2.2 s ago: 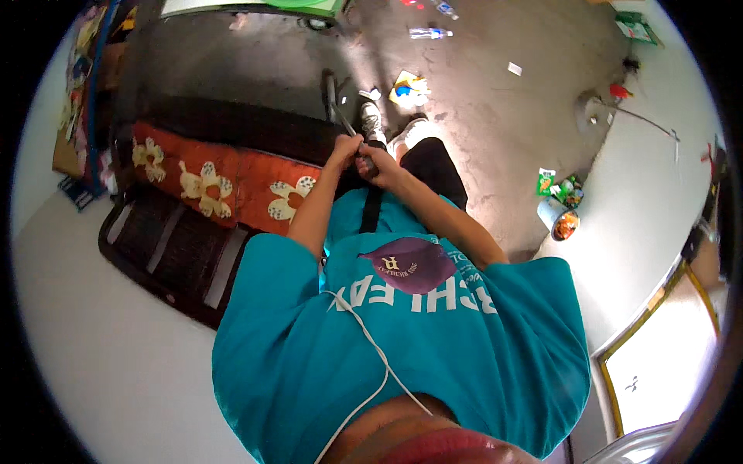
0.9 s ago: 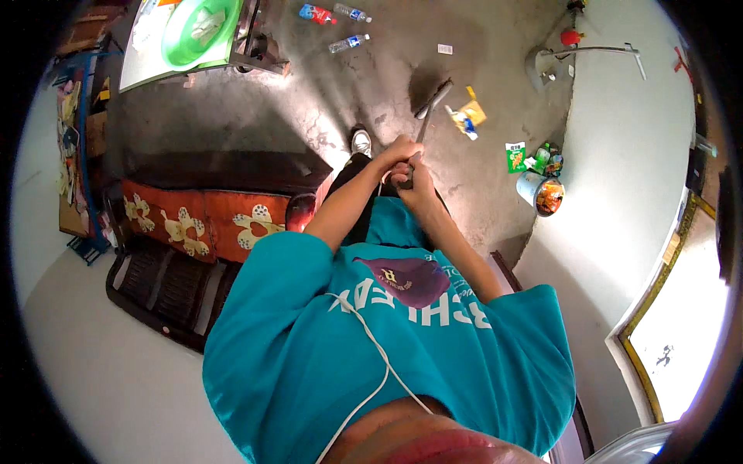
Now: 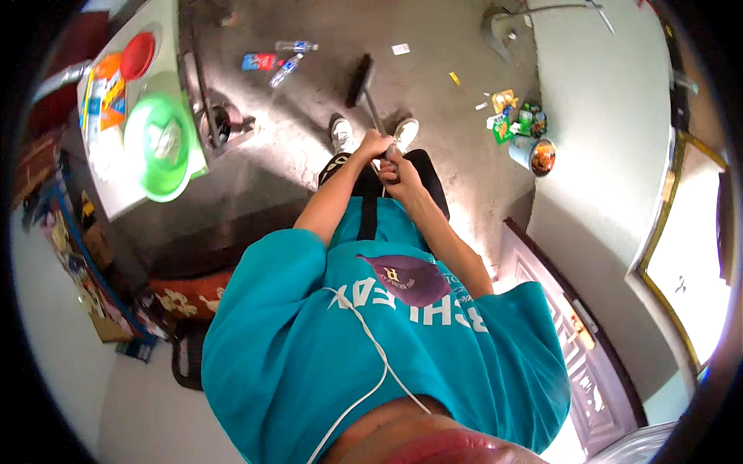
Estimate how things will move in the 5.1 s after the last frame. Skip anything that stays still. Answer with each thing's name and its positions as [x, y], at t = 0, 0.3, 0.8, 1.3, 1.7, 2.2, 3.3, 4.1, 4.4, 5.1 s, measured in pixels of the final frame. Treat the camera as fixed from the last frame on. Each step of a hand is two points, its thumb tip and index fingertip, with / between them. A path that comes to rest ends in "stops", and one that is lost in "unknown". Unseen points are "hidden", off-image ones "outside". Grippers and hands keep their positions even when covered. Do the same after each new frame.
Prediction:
gray long-handled broom: [374, 113] [428, 91] [453, 72] [507, 72] [503, 75] [548, 137] [561, 83] [569, 99] [558, 122] [542, 130]
gray long-handled dustpan: [502, 31] [502, 31] [502, 31] [502, 31] [502, 31] [502, 31] [502, 31] [545, 40] [551, 61] [574, 78]
small white card: [401, 49] [401, 49] [449, 68] [491, 90] stops
left hand: [390, 138]/[386, 146] [423, 116]/[423, 124] [453, 98]/[447, 104] [490, 90]/[486, 96] [489, 101]/[485, 104] [531, 135]/[524, 135] [554, 22]/[548, 20] [568, 33]/[565, 29] [569, 48]/[567, 46] [568, 51]/[565, 49]
right hand: [389, 153]/[385, 157] [421, 125]/[419, 128] [465, 104]/[465, 106] [503, 95]/[504, 97] [506, 104]/[506, 106] [542, 127]/[541, 128] [555, 68]/[556, 69] [566, 99]/[565, 99] [551, 112]/[550, 110] [536, 113]/[534, 112]

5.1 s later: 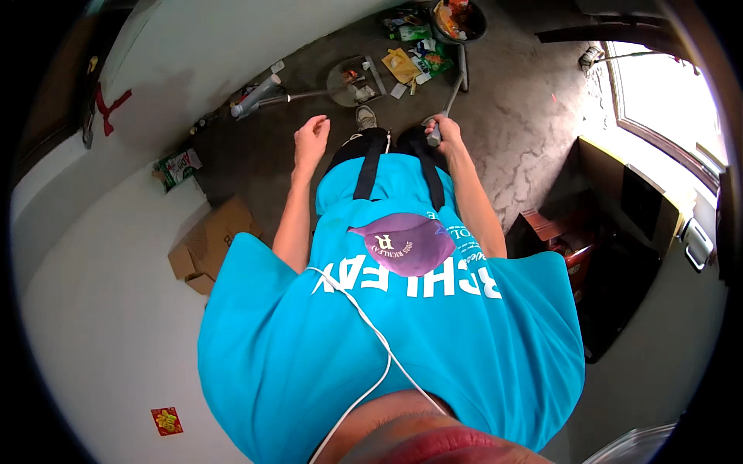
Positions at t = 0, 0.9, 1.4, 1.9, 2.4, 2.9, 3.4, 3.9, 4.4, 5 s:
gray long-handled broom: [453, 99] [432, 98] [409, 114] [407, 111] [411, 87] [381, 70] [372, 51] [368, 72] [378, 84] [356, 57]
gray long-handled dustpan: [353, 81] [340, 88] [342, 87] [340, 90] [317, 90] [306, 91] [302, 99] [300, 101] [302, 105] [294, 115]
yellow cardboard package: [401, 65] [401, 65] [363, 81] [352, 84] [270, 88] [270, 88] [270, 88] [263, 105] [278, 105] [277, 109]
green snack bag: [435, 61] [435, 61] [404, 67] [391, 69] [403, 67] [418, 63] stops
small yellow strip: hidden hidden [321, 49] [316, 48] [316, 48] [316, 48] [278, 74] stops
blue and white wrapper: hidden hidden [344, 54] [322, 56] [322, 56] [322, 56] [284, 90] hidden hidden hidden
left hand: [326, 123]/[322, 118] [320, 88]/[309, 83] [316, 88]/[306, 84] [308, 91]/[298, 89] [280, 111]/[271, 115] [268, 89]/[259, 97] [267, 99]/[258, 107] [269, 107]/[261, 112] [274, 110]/[265, 116] [264, 142]/[258, 150]
right hand: [434, 116]/[434, 118] [435, 128]/[435, 129] [433, 149]/[433, 150] [426, 141]/[427, 145] [431, 118]/[432, 120] [403, 88]/[406, 91] [405, 70]/[408, 73] [418, 70]/[419, 73] [411, 90]/[415, 92] [379, 69]/[385, 70]

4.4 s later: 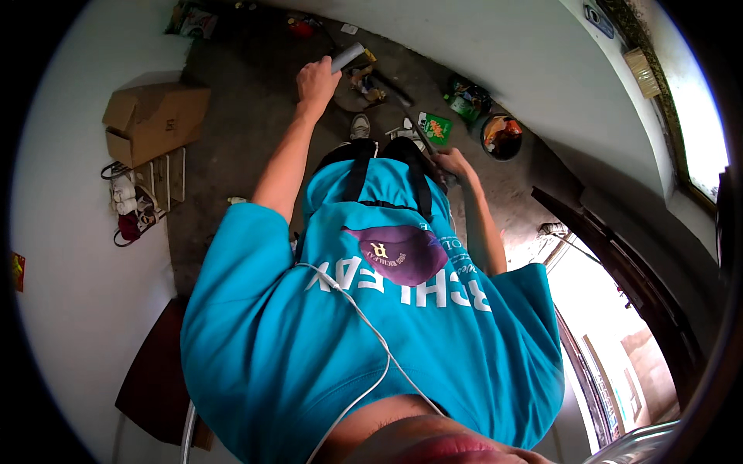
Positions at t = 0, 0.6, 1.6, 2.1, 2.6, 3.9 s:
gray long-handled broom: [418, 130] [427, 98] [444, 148] [439, 197] [418, 207] [410, 199]
gray long-handled dustpan: [358, 88] [345, 89] [353, 88] [398, 103] [421, 121] [410, 118]
yellow cardboard package: [363, 81] [353, 80] [365, 82] [412, 112] [430, 131] [424, 125]
left hand: [339, 71]/[328, 67] [306, 85]/[294, 86] [334, 119]/[323, 115] [365, 109]/[363, 98] [417, 106]/[418, 97] [423, 102]/[424, 93]
right hand: [435, 157]/[435, 160] [432, 123]/[433, 127] [443, 193]/[438, 193] [417, 228]/[414, 227] [395, 225]/[391, 225] [396, 234]/[397, 225]

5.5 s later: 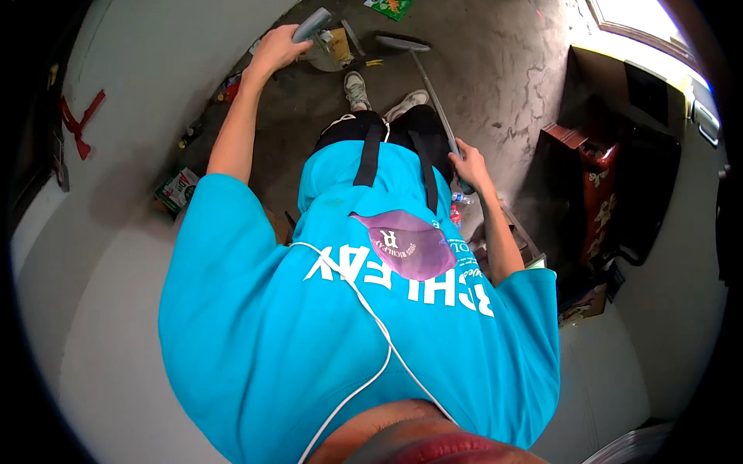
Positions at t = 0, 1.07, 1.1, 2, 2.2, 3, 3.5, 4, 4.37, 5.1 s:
gray long-handled broom: [434, 100] [398, 92] [397, 91] [414, 97] [417, 81] outside stops
gray long-handled dustpan: [332, 49] [359, 43] [359, 40] [366, 46] [348, 39] [303, 51] [331, 57] [454, 3] outside outside
yellow cardboard package: [338, 45] hidden hidden [365, 48] [351, 40] [315, 50] [362, 53] [433, 7] outside outside
left hand: [310, 43]/[299, 39] [337, 25]/[333, 17] [340, 25]/[338, 15] [357, 40]/[348, 34] [326, 52]/[316, 49] [310, 79]/[306, 92] [371, 108]/[365, 99] [482, 115]/[474, 92] [556, 34]/[545, 36] [352, 12]/[359, 18]
right hand: [453, 156]/[457, 140] [422, 129]/[421, 132] [424, 130]/[423, 133] [442, 136]/[439, 138] [435, 104]/[427, 109] [354, 16]/[349, 28] [358, 87]/[351, 113] [407, 59]/[402, 65] [476, 17]/[471, 21] outside

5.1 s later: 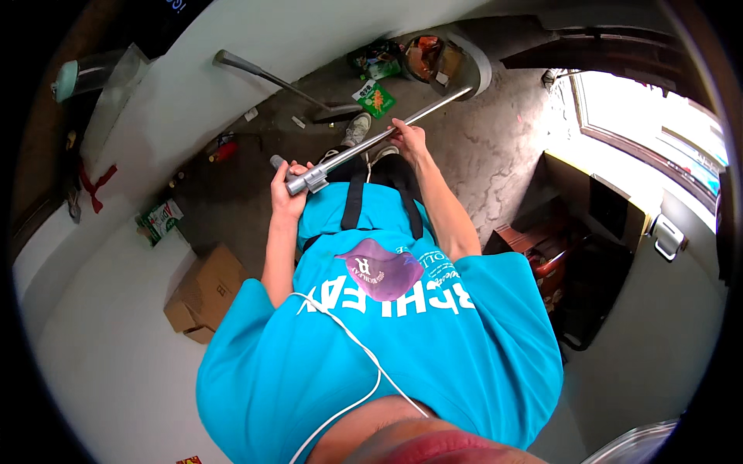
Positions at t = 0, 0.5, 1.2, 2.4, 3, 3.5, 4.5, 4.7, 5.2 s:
gray long-handled dustpan: [462, 65] [457, 46] [482, 87] [493, 176] [504, 158] [390, 162] [284, 198] [283, 199] [280, 193]
left hand: [286, 161]/[293, 165] [287, 186]/[297, 187] [285, 147]/[286, 157] [478, 234]/[473, 226] [479, 192]/[473, 186] [407, 199]/[398, 200] [320, 219]/[319, 221] [309, 225]/[306, 224] [307, 224]/[303, 225]
right hand: [396, 121]/[394, 125] [378, 124]/[380, 128] [400, 143]/[393, 143] [424, 177]/[419, 181] [452, 173]/[445, 173] [426, 149]/[421, 151] [288, 82]/[285, 100] [283, 77]/[279, 98] [289, 69]/[283, 90]

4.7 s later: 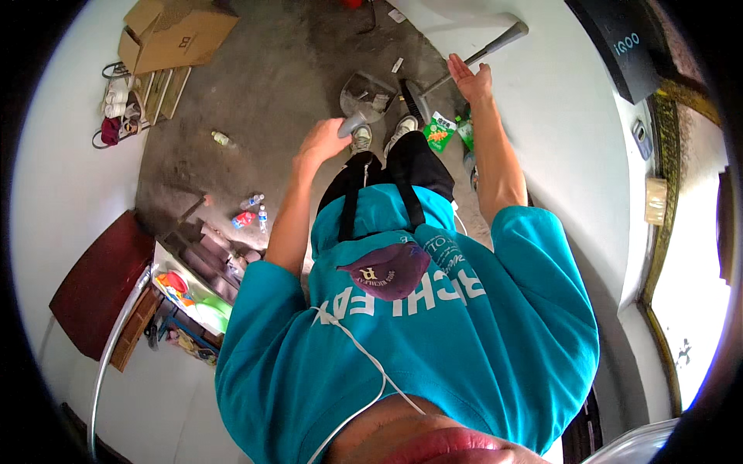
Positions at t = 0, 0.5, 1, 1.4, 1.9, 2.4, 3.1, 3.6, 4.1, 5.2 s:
gray long-handled broom: [464, 64] [467, 65] [443, 96] [426, 117] [426, 122] [398, 152] [400, 173] [428, 210] [406, 202] [430, 121]
gray long-handled dustpan: [367, 96] [373, 90] [370, 90] [358, 97] [350, 74] [363, 84] [388, 92] [414, 118] [417, 127] [363, 77]
green snack bag: [439, 131] [439, 131] [439, 131] [439, 131] [439, 131] [439, 131] [439, 131] [439, 131] [416, 103] [376, 64]
left hand: [349, 137]/[344, 130] [350, 134]/[342, 128] [346, 125]/[337, 121] [320, 112]/[313, 105] [340, 75]/[339, 67] [353, 72]/[354, 64] [367, 92]/[373, 86] [396, 117]/[405, 111] [405, 119]/[414, 114] [343, 80]/[341, 73]
right hand: [484, 65]/[459, 59] [488, 66]/[462, 59] [457, 84]/[452, 82] [428, 150]/[437, 139] [409, 152]/[411, 156] [393, 197]/[395, 200] [393, 208]/[393, 207] [410, 217]/[406, 222] [394, 233]/[392, 235] [425, 151]/[424, 159]

